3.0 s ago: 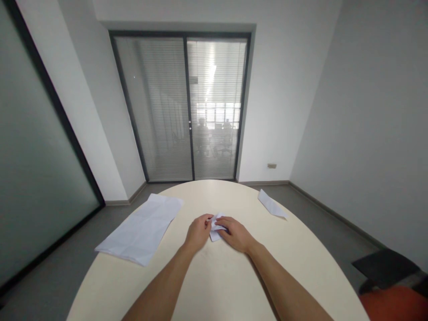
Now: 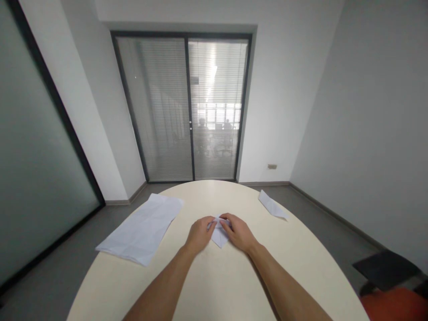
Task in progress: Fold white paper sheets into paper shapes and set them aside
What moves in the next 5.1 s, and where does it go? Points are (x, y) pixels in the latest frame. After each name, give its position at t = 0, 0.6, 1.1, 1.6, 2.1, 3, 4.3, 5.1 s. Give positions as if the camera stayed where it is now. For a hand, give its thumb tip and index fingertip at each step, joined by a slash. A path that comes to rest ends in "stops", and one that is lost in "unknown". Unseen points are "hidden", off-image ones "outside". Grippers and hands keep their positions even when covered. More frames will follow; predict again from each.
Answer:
small folded white paper: (219, 232) (219, 232) (219, 229) (218, 227) (220, 223) (220, 219) (218, 226) (218, 228)
left hand: (215, 222)/(218, 225) (215, 224)/(217, 228) (213, 221)/(220, 219) (207, 215)/(214, 210) (208, 213)/(212, 208) (208, 222)/(216, 217) (207, 221)/(210, 213) (214, 228)/(218, 221)
right hand: (222, 221)/(219, 220) (222, 220)/(219, 221) (224, 220)/(219, 219) (227, 217)/(224, 210) (230, 214)/(227, 212) (234, 215)/(228, 212) (229, 221)/(223, 217) (222, 228)/(216, 221)

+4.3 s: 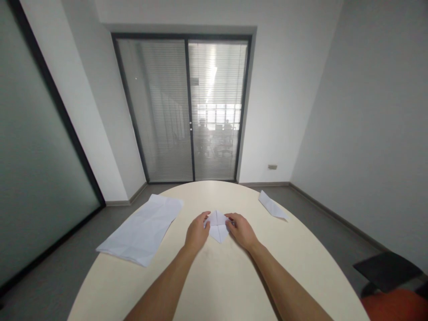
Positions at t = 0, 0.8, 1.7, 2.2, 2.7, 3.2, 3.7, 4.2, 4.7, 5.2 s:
left hand: (207, 221)/(210, 213) (214, 228)/(218, 221) (218, 232)/(220, 222) (218, 233)/(220, 222) (224, 238)/(222, 223) (217, 223)/(223, 219) (216, 221)/(221, 222) (210, 216)/(209, 209) (211, 217)/(211, 216) (207, 221)/(208, 218)
right hand: (229, 221)/(223, 217) (222, 228)/(217, 221) (226, 222)/(224, 225) (228, 220)/(233, 226) (226, 219)/(230, 231) (226, 219)/(224, 216) (224, 222)/(221, 220) (225, 216)/(223, 213) (229, 215)/(231, 203) (218, 231)/(214, 223)

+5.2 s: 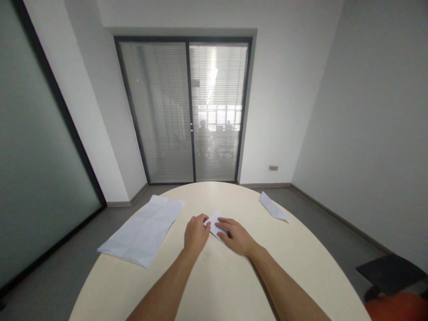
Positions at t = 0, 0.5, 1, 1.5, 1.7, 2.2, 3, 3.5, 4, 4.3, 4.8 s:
left hand: (208, 223)/(208, 220) (216, 226)/(218, 222) (216, 228)/(220, 225) (212, 224)/(216, 223) (212, 223)/(215, 220) (211, 226)/(217, 217) (215, 230)/(219, 224) (215, 229)/(220, 224) (216, 227)/(221, 226) (216, 226)/(220, 227) (215, 226)/(217, 226)
right hand: (219, 233)/(215, 225) (218, 239)/(213, 228) (220, 228)/(214, 225) (224, 223)/(222, 220) (226, 222)/(224, 215) (227, 225)/(219, 215) (221, 232)/(216, 222) (221, 227)/(217, 224) (221, 225)/(218, 226) (220, 228)/(218, 226) (220, 227)/(219, 230)

